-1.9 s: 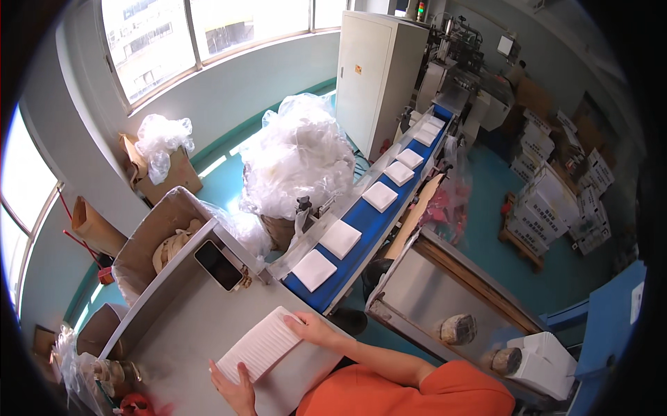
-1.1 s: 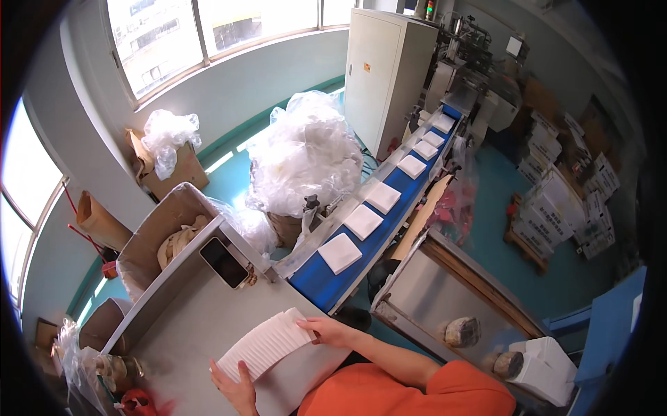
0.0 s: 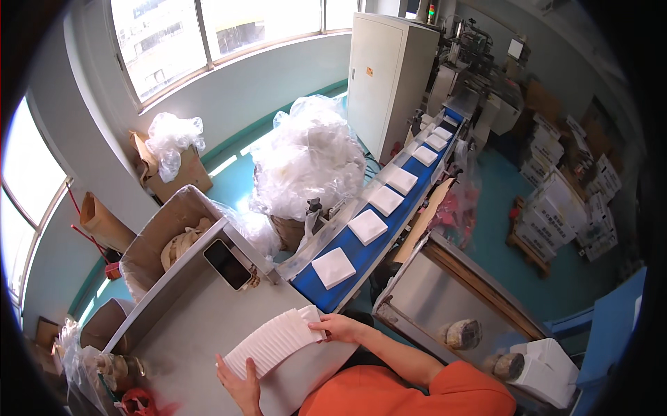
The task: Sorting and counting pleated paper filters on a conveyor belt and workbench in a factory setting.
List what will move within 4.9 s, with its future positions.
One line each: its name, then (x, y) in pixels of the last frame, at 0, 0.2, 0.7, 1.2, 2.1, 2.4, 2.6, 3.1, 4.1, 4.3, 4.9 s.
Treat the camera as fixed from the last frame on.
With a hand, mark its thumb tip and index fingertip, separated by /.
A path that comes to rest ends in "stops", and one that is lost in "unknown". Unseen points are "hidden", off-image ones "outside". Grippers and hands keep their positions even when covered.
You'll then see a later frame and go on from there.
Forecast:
small white folded paper bundle: (312, 320) (312, 294) (331, 256) (331, 256) hidden hidden hidden hidden hidden hidden hidden
right hand: (309, 323)/(306, 326) (317, 302)/(311, 308) (297, 314)/(295, 319) (310, 318)/(303, 324) (306, 313)/(304, 314) (323, 298)/(320, 302) (303, 317)/(301, 319) (310, 309)/(309, 312) (318, 319)/(313, 320) (314, 322)/(309, 322) (304, 319)/(302, 318)

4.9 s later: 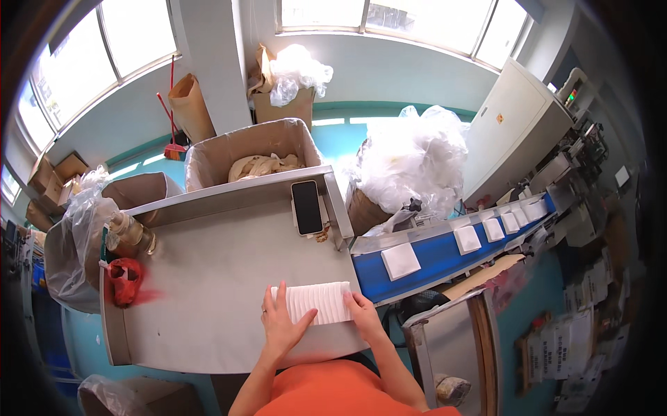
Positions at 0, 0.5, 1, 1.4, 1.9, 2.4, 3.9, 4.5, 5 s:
short stack of folded white paper filters: (313, 303) (317, 306) (316, 306) (308, 306) (309, 305) (307, 304) (313, 300) (305, 305) (289, 300)
small white folded paper bundle: hidden hidden hidden hidden hidden hidden (355, 286) (400, 264) (400, 264)
left hand: (312, 313)/(281, 285) (321, 315)/(290, 288) (324, 314)/(295, 286) (323, 313)/(294, 287) (327, 314)/(299, 287) (334, 318)/(306, 287) (310, 309)/(290, 293) (320, 319)/(287, 287) (304, 313)/(271, 283)
right hand: (345, 296)/(341, 295) (346, 296)/(345, 296) (359, 293)/(354, 294) (350, 306)/(345, 303) (344, 312)/(339, 309) (337, 299)/(328, 301) (357, 293)/(351, 292) (331, 312)/(326, 311) (362, 286)/(352, 287)

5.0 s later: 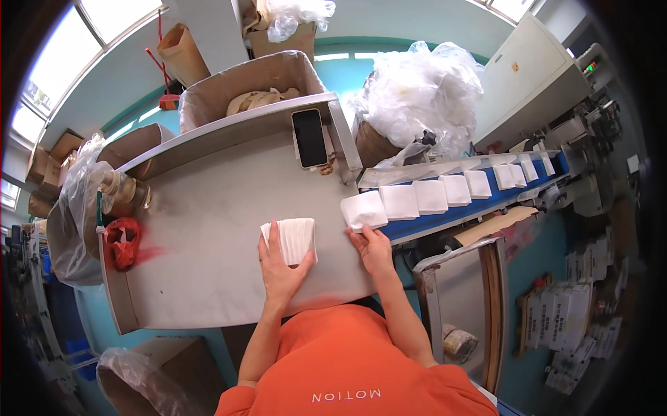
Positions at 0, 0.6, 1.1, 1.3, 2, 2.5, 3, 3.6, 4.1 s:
short stack of folded white paper filters: (291, 240) (329, 240) (335, 240) (325, 240) (337, 238) stops
small white folded paper bundle: hidden hidden hidden hidden hidden hidden (357, 241) (447, 196) (447, 196)
left hand: (307, 255)/(271, 223) (339, 259)/(305, 221) (342, 257)/(312, 219) (337, 253)/(306, 218) (342, 254)/(307, 217) (337, 250)/(299, 218) (341, 254)/(306, 223) (340, 250)/(312, 224) (339, 251)/(315, 225)
right hand: (369, 223)/(359, 224) (348, 235)/(345, 236) (356, 233)/(353, 234) (349, 241)/(344, 245) (352, 233)/(349, 233) (392, 218)/(381, 221) (354, 241)/(348, 244) (384, 221)/(376, 224) (360, 241)/(353, 241)

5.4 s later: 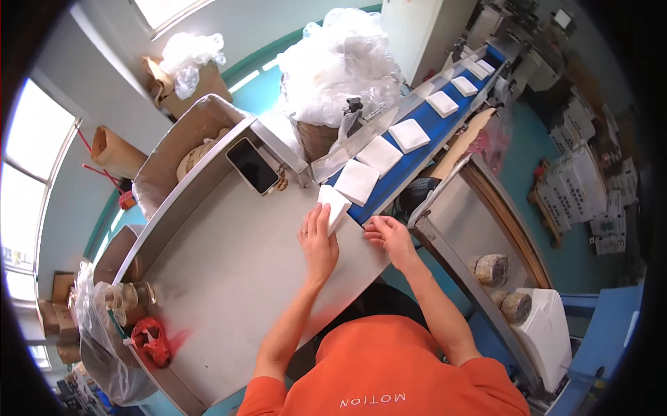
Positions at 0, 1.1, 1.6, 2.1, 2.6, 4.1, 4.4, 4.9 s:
tape-wrapped cylindrical stone weight: (491, 270) (505, 270) (521, 265) (520, 265) (537, 289) (540, 294) stops
left hand: (334, 228)/(326, 207) (506, 272)/(511, 251) (525, 270)/(525, 250) (525, 270)/(525, 250) (541, 283)/(538, 266) (515, 285)/(501, 293) (518, 281)/(508, 281) (513, 288)/(501, 285)
right hand: (377, 217)/(371, 222) (536, 309)/(538, 306) (534, 288)/(539, 281) (536, 272)/(538, 281) (549, 279)/(551, 278) (546, 363)/(547, 369) stops

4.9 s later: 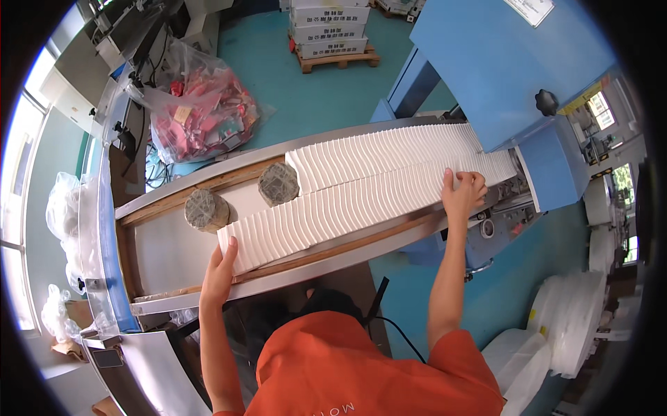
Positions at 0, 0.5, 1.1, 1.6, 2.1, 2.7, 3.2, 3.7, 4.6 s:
long stack of folded white paper filters: (339, 211) (279, 228) (165, 304) (191, 410) (154, 389) (154, 393) (149, 388) (154, 398) (155, 385)
tape-wrapped cylindrical stone weight: (206, 210) (206, 210) (206, 210) (206, 210) (206, 210) (230, 237) (418, 198) (272, 193) (272, 193)
left hand: (229, 240)/(239, 238) (199, 258)/(190, 249) (144, 358)/(130, 341) outside (192, 400)/(198, 401) (179, 401)/(184, 395) (173, 399)/(174, 398) (184, 405)/(188, 397) (112, 370)/(112, 382)
right hand: (447, 174)/(458, 178) (350, 215)/(371, 190) (216, 252)/(225, 200) (148, 384)/(138, 368) (154, 375)/(146, 374) (232, 253)/(218, 220) (406, 199)/(437, 178) (179, 354)/(168, 339) (182, 384)/(193, 368)

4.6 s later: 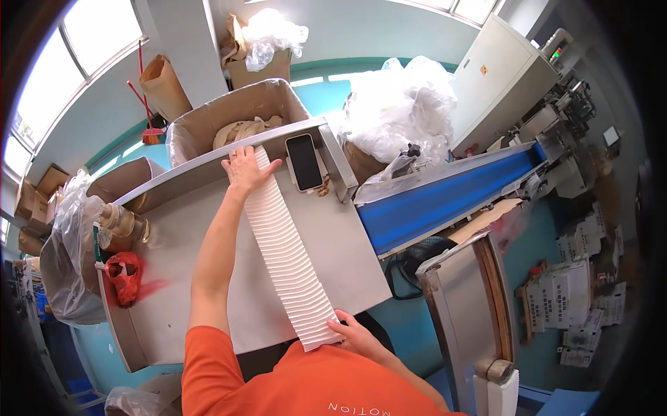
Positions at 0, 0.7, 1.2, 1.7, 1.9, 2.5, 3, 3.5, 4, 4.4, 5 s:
long stack of folded white paper filters: (286, 253) (269, 294) (270, 293) (274, 293) stops
small white folded paper bundle: hidden hidden hidden (379, 230) (483, 169) stops
small white folded paper bundle: hidden hidden hidden hidden hidden (361, 242) (464, 180) stops
small white folded paper bundle: hidden hidden hidden hidden hidden hidden (363, 246) (482, 171) stops
small white folded paper bundle: hidden hidden hidden hidden hidden hidden hidden (365, 249) (375, 246) (405, 212) (405, 212)
small white folded paper bundle: hidden hidden hidden hidden hidden hidden hidden hidden hidden (372, 250) (415, 205)
left hand: (278, 164)/(248, 149) (177, 302)/(164, 321) (157, 324)/(168, 320) (168, 311)/(159, 315) (167, 310)/(158, 314) (168, 310)/(159, 315) (170, 308)/(161, 313) (176, 305)/(165, 309) (177, 305)/(167, 310) unknown
right hand: (330, 321)/(333, 316) (338, 263)/(350, 240) (361, 241)/(352, 245) (378, 240)/(371, 242) (360, 240)/(355, 245) (364, 248)/(357, 251) (364, 252)/(357, 253) (362, 249)/(357, 255) (376, 251)/(370, 250) (371, 251)/(365, 252) (374, 242)/(368, 243)

